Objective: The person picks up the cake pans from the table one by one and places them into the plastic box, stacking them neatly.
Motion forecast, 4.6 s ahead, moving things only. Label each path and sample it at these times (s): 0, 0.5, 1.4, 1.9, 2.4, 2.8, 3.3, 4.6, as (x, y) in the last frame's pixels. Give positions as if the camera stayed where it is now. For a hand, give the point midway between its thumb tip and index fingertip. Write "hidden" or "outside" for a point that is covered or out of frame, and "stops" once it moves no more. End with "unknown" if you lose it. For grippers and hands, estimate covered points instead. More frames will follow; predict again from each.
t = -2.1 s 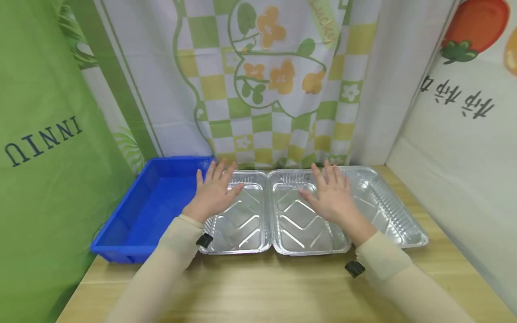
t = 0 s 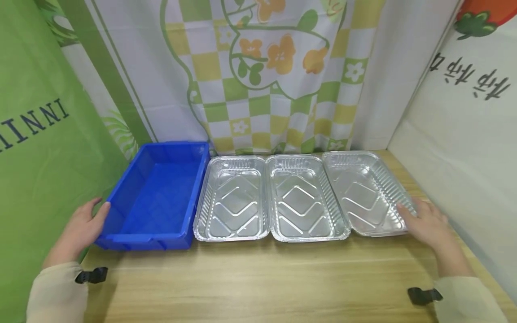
aluminum foil cake pan: (368, 194) (367, 193) (368, 191) (371, 186) (373, 183) (369, 181) (366, 180) (353, 179)
left hand: (110, 200) (110, 208) (109, 222) stops
right hand: (408, 199) (406, 207) (406, 215) (411, 213) (414, 211) (413, 208) (411, 205) (396, 202)

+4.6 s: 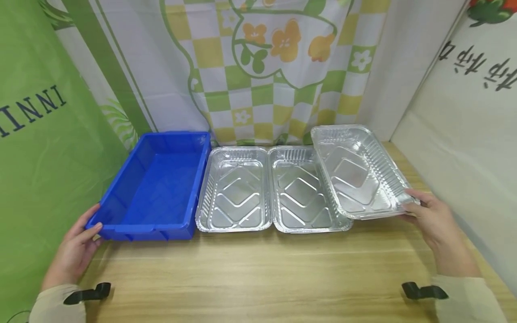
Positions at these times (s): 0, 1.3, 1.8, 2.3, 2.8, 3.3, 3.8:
aluminum foil cake pan: (360, 172) (349, 171) (345, 171) (342, 170) (340, 169) stops
right hand: (400, 195) (392, 193) (386, 192) (382, 191) (381, 190) stops

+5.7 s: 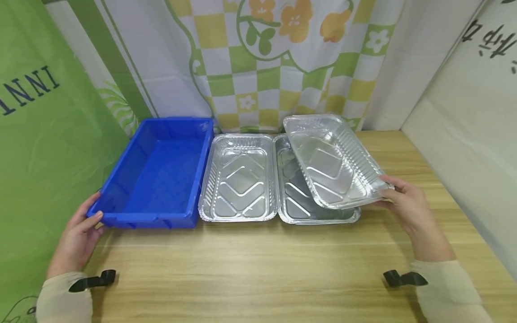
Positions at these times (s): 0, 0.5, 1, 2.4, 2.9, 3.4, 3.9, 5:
aluminum foil cake pan: (334, 161) (327, 161) (322, 163) (309, 165) (304, 166) (300, 165) (297, 166) (293, 170)
right hand: (378, 183) (372, 181) (368, 182) (357, 182) (353, 182) (350, 182) (346, 181) (341, 183)

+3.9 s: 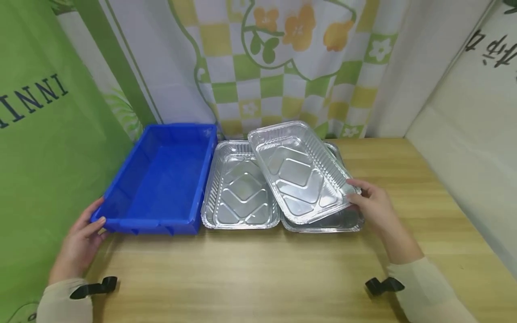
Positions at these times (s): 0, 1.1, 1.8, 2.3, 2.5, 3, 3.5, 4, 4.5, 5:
aluminum foil cake pan: (300, 172) (296, 177) (295, 177) (289, 175) (285, 175) (273, 173) (265, 171) (255, 169) (247, 172) (241, 172)
right hand: (349, 188) (344, 190) (344, 191) (338, 189) (334, 188) (322, 187) (315, 186) (306, 184) (298, 186) (293, 184)

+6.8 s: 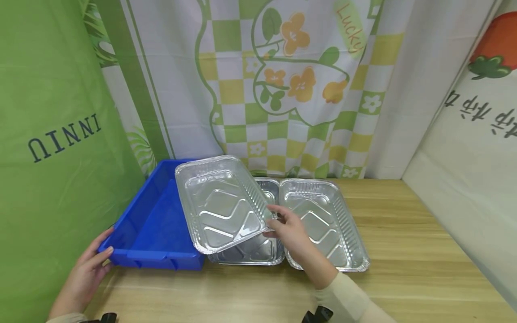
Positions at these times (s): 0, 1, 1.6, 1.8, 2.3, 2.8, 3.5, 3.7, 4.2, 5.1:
aluminum foil cake pan: (221, 204) (200, 201) (180, 205) (177, 203) (174, 211) stops
right hand: (269, 213) (245, 212) (223, 214) (215, 221) (209, 235) (216, 233) (244, 231) (254, 231) (295, 228) (368, 232)

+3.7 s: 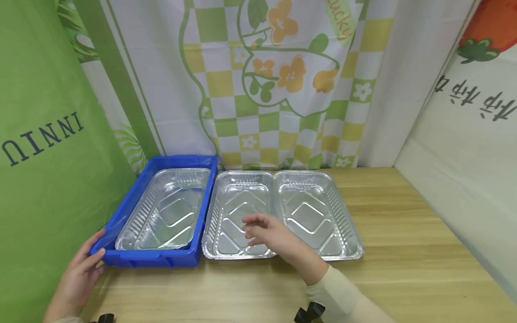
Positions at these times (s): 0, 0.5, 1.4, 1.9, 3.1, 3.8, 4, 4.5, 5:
right hand: (248, 226) (289, 221) (361, 222) (373, 234) (365, 247) (367, 244) (368, 244) (371, 244) (374, 242)

